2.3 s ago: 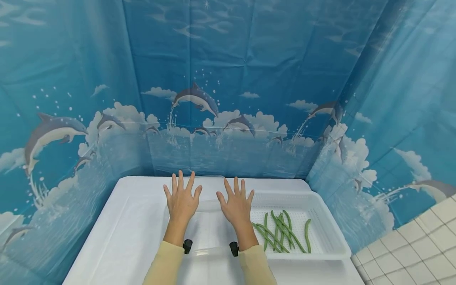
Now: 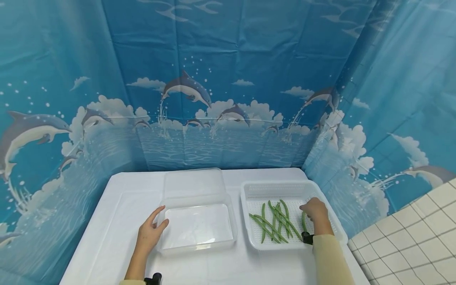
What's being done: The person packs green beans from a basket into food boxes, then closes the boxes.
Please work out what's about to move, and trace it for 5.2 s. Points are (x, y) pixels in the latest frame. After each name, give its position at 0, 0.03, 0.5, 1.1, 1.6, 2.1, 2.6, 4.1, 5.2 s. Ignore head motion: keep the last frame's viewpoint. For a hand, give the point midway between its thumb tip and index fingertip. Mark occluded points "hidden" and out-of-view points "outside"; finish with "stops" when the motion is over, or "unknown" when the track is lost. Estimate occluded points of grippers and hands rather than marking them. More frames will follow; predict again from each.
green bean: (304, 223) (304, 223) (304, 224) (303, 220) (252, 198) (206, 215) (201, 226) (198, 230) (198, 230)
right hand: (311, 209) (311, 209) (310, 215) (307, 202) (258, 181) (210, 201) (204, 214) (299, 200) (297, 213)

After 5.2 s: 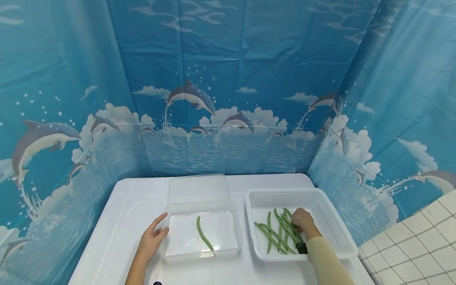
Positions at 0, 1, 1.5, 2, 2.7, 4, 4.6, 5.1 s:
green bean: (294, 225) (279, 201) (230, 204) (210, 222) (208, 233) stops
right hand: (303, 219) (285, 195) (236, 196) (214, 214) (212, 227) (243, 198) (277, 197) (298, 210)

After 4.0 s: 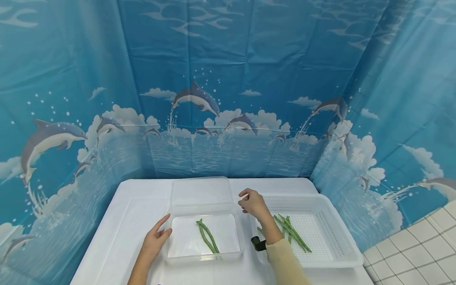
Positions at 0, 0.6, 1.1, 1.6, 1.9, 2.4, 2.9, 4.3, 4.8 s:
green bean: (296, 234) (296, 234) (296, 234) (296, 234) (296, 234) (294, 234) (290, 232) (234, 215) (215, 226)
right hand: (245, 200) (280, 200) (300, 213) (306, 223) (301, 225) (296, 227) (296, 226) (238, 208) (219, 220)

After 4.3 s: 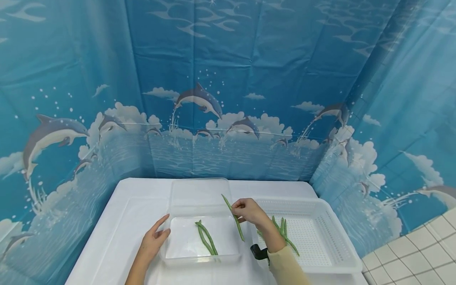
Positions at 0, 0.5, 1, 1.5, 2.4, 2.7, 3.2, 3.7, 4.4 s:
green bean: (235, 217) (216, 228) (212, 235) (212, 240) stops
right hand: (239, 210) (219, 222) (215, 231) (215, 235) (217, 229) (230, 215) (274, 208) (295, 224) (296, 231)

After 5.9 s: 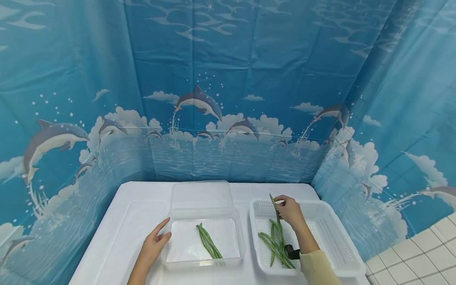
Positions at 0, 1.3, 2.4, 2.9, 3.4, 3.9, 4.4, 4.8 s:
green bean: (278, 215) (223, 220) (215, 238) stops
right hand: (282, 203) (224, 208) (213, 228) (215, 223) (240, 205) (273, 209) (289, 226) (287, 234)

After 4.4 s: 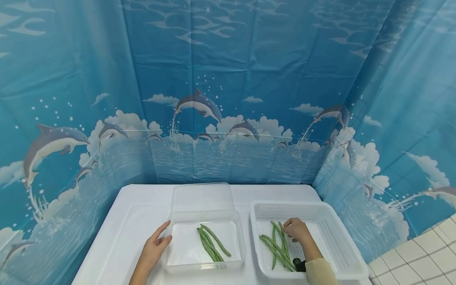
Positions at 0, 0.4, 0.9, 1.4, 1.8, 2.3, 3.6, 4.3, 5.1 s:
green bean: (284, 241) (284, 242) (282, 241) (280, 232) (274, 221) (245, 215) (211, 234) stops
right hand: (290, 228) (289, 236) (289, 238) (287, 230) (279, 219) (250, 212) (216, 232) (219, 228) (272, 207)

